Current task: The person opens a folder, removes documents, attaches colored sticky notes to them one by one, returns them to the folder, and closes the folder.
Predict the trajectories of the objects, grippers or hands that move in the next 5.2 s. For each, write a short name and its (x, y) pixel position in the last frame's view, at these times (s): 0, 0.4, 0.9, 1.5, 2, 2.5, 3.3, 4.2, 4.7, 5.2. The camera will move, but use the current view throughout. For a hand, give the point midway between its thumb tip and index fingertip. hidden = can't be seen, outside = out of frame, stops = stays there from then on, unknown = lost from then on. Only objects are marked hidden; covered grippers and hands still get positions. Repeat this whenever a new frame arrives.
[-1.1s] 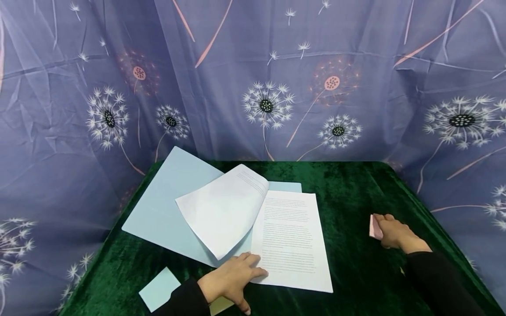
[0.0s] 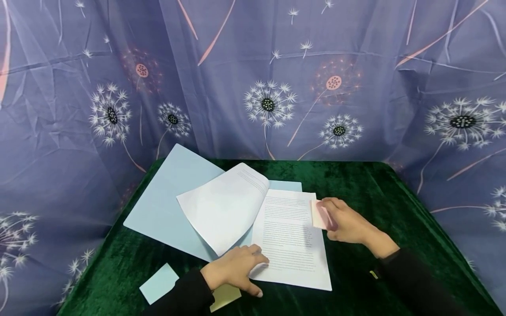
pink sticky note pad: (321, 215) (298, 230) (288, 240) (287, 239) (283, 236) (284, 237) (281, 237) (281, 237) (277, 237) (273, 232)
left hand: (269, 279) (279, 246) (281, 235) (278, 234) (279, 235) (281, 237) (279, 234) (278, 239) (276, 236) (274, 235)
right hand: (326, 218) (307, 235) (296, 245) (291, 240) (288, 236) (288, 236) (289, 243) (291, 228) (289, 233) (290, 235)

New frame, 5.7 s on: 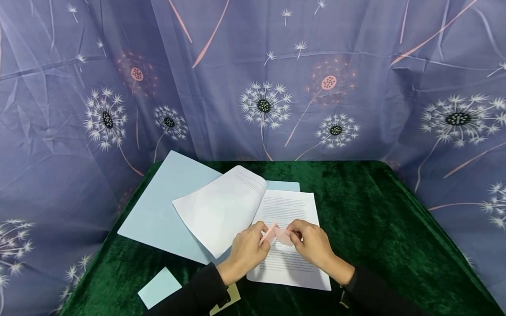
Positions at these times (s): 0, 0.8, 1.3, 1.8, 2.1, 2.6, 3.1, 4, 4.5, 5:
pink sticky note pad: (269, 234) (269, 235) (269, 238) (268, 239) (268, 238) (267, 238) (264, 238) (270, 295) (267, 300) (268, 302)
single pink sticky note: (283, 236) (286, 235) (289, 234) (292, 233) (293, 232) (296, 231) (302, 227) (301, 229) (299, 229) (299, 225)
left hand: (269, 237) (267, 237) (266, 236) (264, 235) (262, 234) (261, 234) (257, 236) (266, 287) (262, 295) (264, 296)
right hand: (292, 235) (295, 231) (300, 230) (305, 228) (307, 227) (312, 225) (316, 223) (314, 225) (312, 224) (312, 220)

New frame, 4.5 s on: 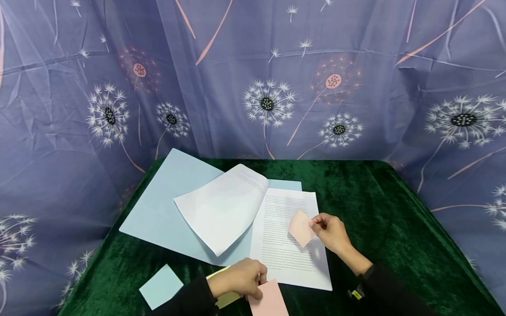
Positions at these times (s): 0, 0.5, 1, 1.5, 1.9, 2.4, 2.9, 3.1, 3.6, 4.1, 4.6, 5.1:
single pink sticky note: (301, 228) (302, 224) (302, 218) (300, 212) (295, 213) (289, 214) (283, 215) (282, 221) (283, 220) (285, 220) (293, 221) (294, 221)
left hand: (263, 294) (266, 295) (270, 280) stops
right hand: (315, 224) (314, 220) (310, 214) (302, 205) (292, 211) (286, 222) (284, 230) (282, 223) (280, 225) (288, 226) (305, 226) (305, 225)

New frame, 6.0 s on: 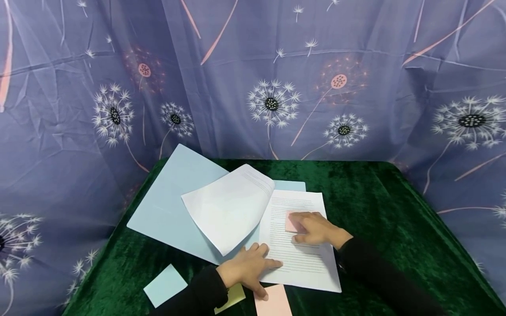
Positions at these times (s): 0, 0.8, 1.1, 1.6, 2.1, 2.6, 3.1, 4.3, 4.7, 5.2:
printed white document page: (293, 243) (293, 243) (293, 243) (293, 243) (296, 234) (297, 231) (296, 229) (246, 190) (236, 198) (233, 199)
left hand: (278, 282) (278, 282) (279, 277) (278, 270) (276, 270) (273, 260) (273, 255) (229, 224) (226, 227) (222, 233)
right hand: (295, 227) (313, 228) (321, 226) (350, 248) unknown

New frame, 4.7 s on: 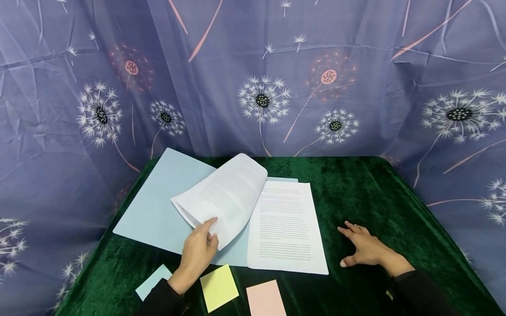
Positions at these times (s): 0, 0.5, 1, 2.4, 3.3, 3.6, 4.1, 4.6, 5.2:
yellow sticky note pad: (219, 288) (219, 288) (219, 288) (219, 288) (219, 288) (229, 291) (243, 279) (272, 244) (278, 241)
left hand: (218, 226) (214, 232) (219, 230) (257, 280) (235, 290) (234, 291) (249, 274) (277, 241) (282, 238)
right hand: (342, 246) (342, 246) (342, 247) (342, 247) (342, 247) (342, 247) (342, 247) (342, 246) (316, 216)

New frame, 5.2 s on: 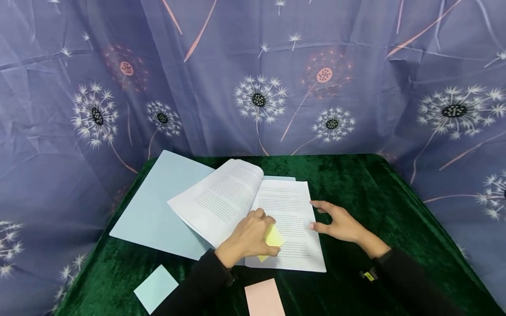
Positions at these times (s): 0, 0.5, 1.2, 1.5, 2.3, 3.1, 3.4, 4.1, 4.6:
yellow sticky note pad: (273, 240) (274, 239) (275, 234) (277, 240) (274, 237) (273, 237) (271, 237) (272, 226) (271, 226)
left hand: (279, 236) (280, 237) (273, 232) (274, 236) (278, 237) (279, 237) (277, 238) (273, 223) (270, 225)
right hand: (313, 215) (287, 229) (292, 227) (291, 229) (286, 224) (277, 232) (277, 234) (282, 231) (285, 230)

